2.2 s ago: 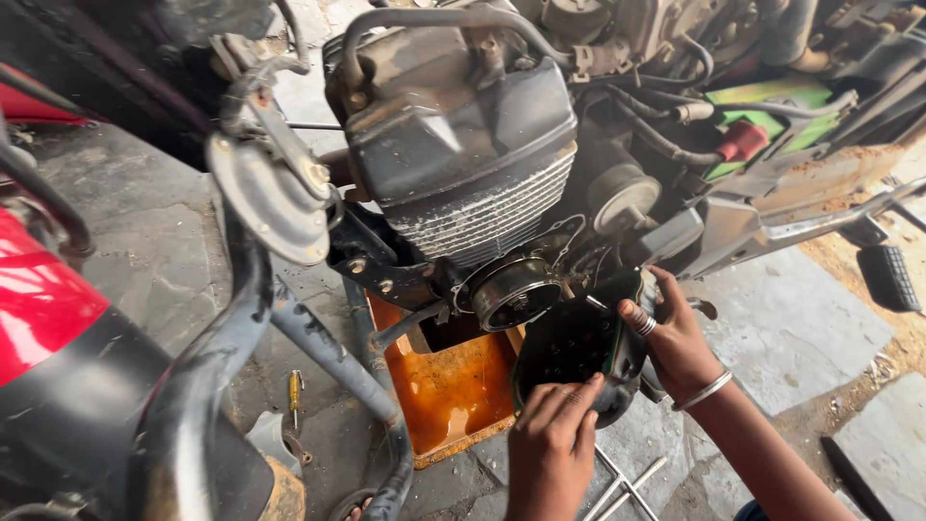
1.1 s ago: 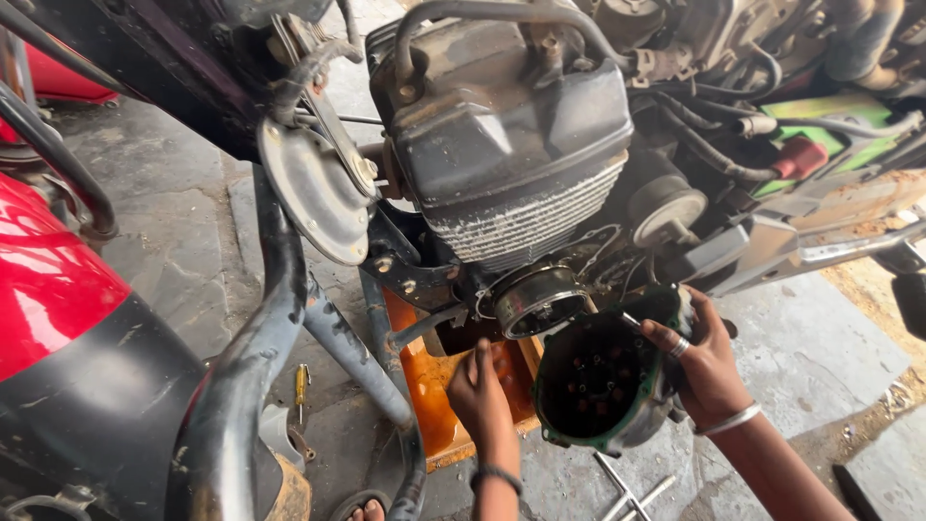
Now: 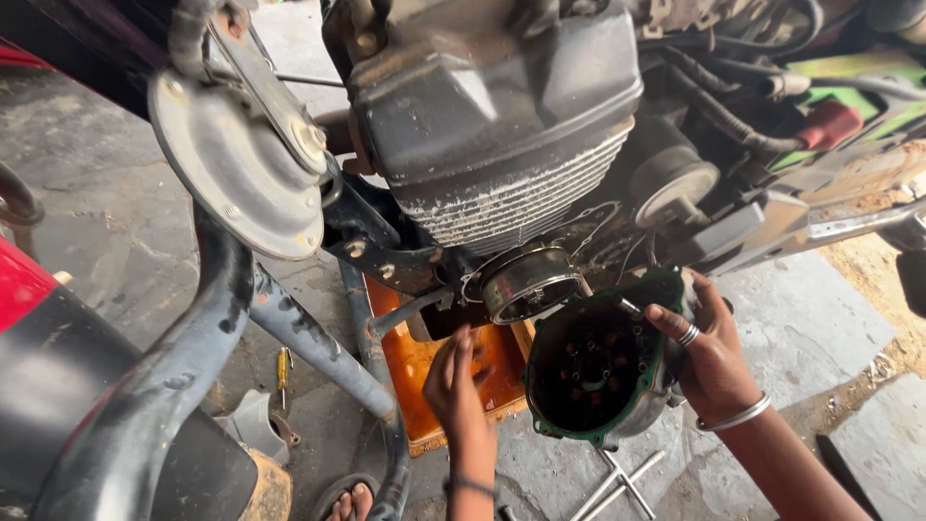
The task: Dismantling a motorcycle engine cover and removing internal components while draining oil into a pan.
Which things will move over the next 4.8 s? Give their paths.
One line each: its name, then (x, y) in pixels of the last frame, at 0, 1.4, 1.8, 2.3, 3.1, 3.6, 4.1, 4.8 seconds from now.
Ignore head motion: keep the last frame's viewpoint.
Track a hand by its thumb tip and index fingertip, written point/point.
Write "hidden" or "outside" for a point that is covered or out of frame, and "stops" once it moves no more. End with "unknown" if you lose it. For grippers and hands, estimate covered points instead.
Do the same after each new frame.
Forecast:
engine stator cover with green gasket: (608, 362) (607, 367) (619, 365) (685, 367) (710, 348) (707, 339) (721, 341) (732, 350)
left hand: (461, 338)/(469, 328) (532, 410)/(526, 387) (558, 406)/(540, 404) (642, 444)/(620, 435) (698, 427)/(696, 423) (724, 440)/(713, 427) (732, 425)/(660, 336) (695, 452)/(642, 377)
right hand: (654, 312)/(665, 272) (699, 278)/(670, 282) (704, 261)/(672, 266) (744, 235)/(694, 249) (772, 238)/(707, 258) (820, 261)/(739, 274) (830, 301)/(741, 323) (878, 304)/(810, 315)

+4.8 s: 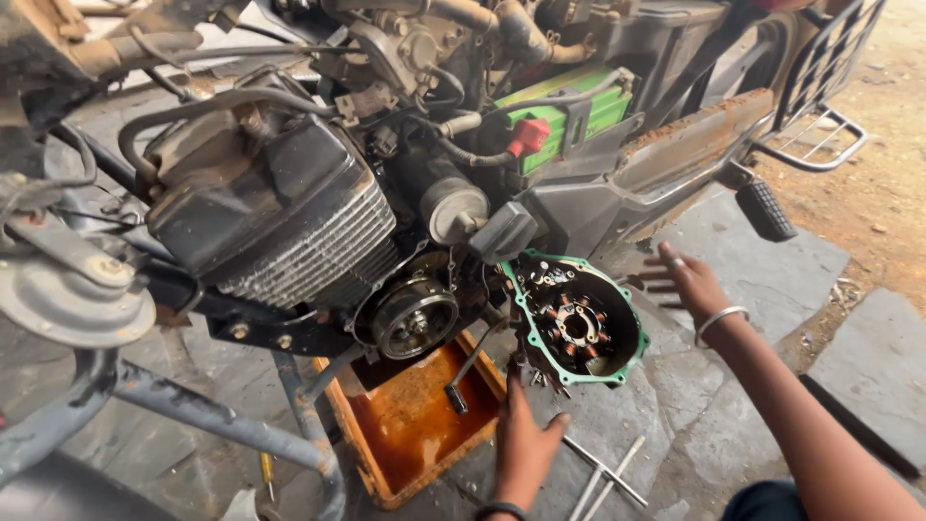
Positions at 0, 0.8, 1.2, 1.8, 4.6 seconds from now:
left hand: (564, 416)/(513, 368) (426, 278)/(397, 285) (420, 292)/(413, 290) (439, 347)/(424, 351) (455, 469)/(455, 449)
right hand: (664, 246)/(638, 270) (460, 287)/(459, 254) (452, 271)/(456, 253) (453, 282)/(443, 271) (586, 320)/(580, 305)

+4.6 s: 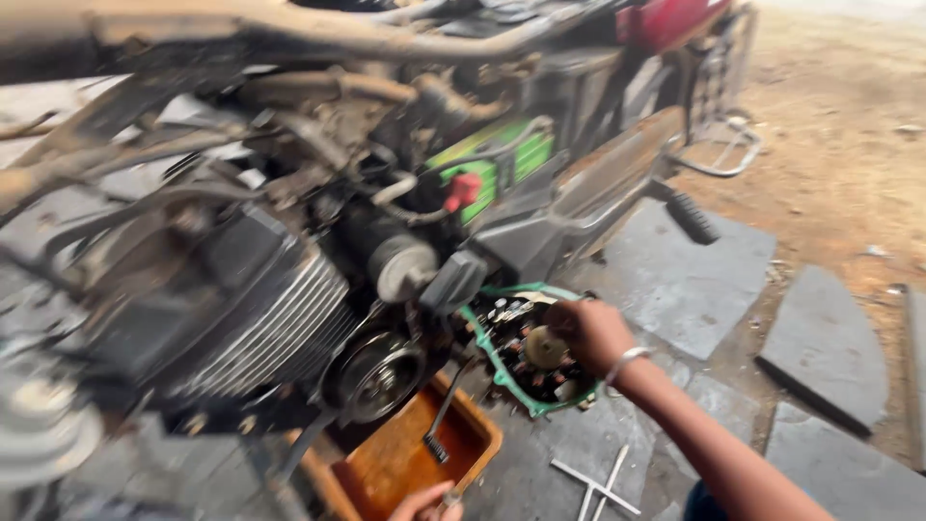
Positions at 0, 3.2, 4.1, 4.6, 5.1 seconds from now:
left hand: (451, 515)/(448, 492) (442, 456)/(448, 449) (490, 361)/(497, 355) (484, 376)/(503, 353) (485, 446)/(480, 453)
right hand: (556, 343)/(548, 329) (596, 288)/(596, 289) (607, 290)/(580, 315) (603, 283)/(578, 308) (598, 292)/(578, 313)

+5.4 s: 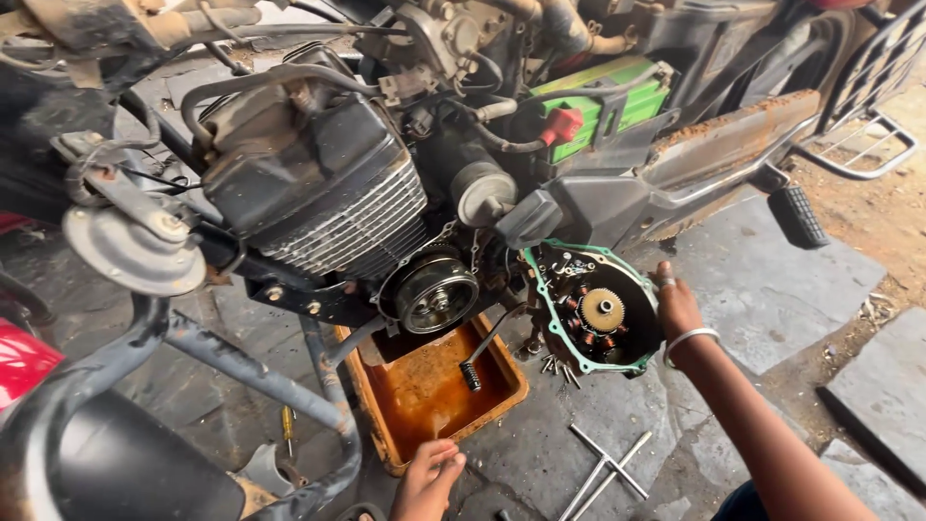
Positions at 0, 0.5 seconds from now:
left hand: (459, 452)/(448, 446) (479, 507)/(472, 482)
right hand: (666, 263)/(650, 278) (679, 255)/(673, 267)

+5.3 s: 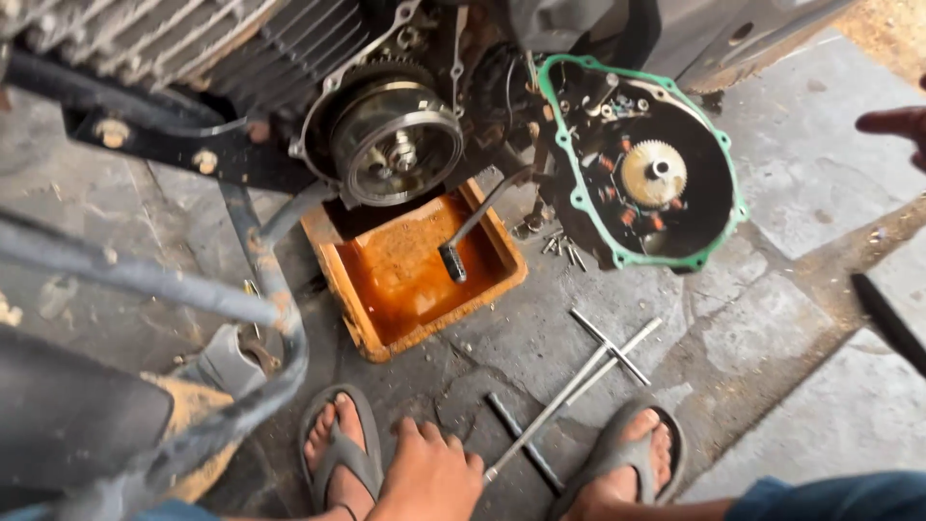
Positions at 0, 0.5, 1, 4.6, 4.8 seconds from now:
left hand: (465, 476)/(457, 458) (476, 469)/(477, 451) (472, 474)/(481, 452) outside outside

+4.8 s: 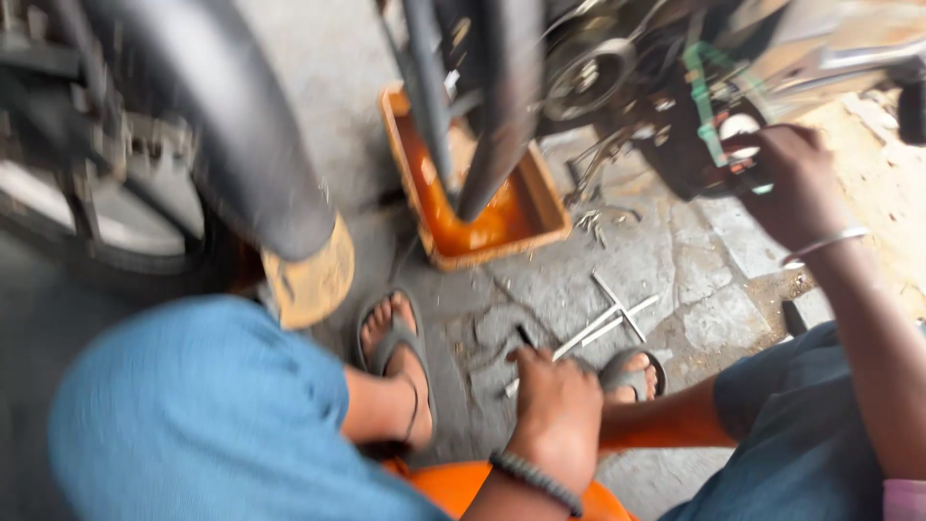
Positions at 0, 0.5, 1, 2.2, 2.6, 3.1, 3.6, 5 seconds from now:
left hand: (603, 461)/(593, 437) (565, 417)/(553, 371) (513, 351)/(503, 303) (514, 356)/(502, 313) (518, 357)/(504, 315) (514, 355)/(499, 316) (513, 355)/(499, 310) (553, 373)/(541, 342)
right hand: (726, 176)/(741, 159) (787, 185)/(805, 146) (803, 185)/(824, 152) (828, 189)/(854, 160) (828, 190)/(853, 160) (824, 189)/(851, 159) (830, 182)/(856, 158) (865, 174)/(903, 137)

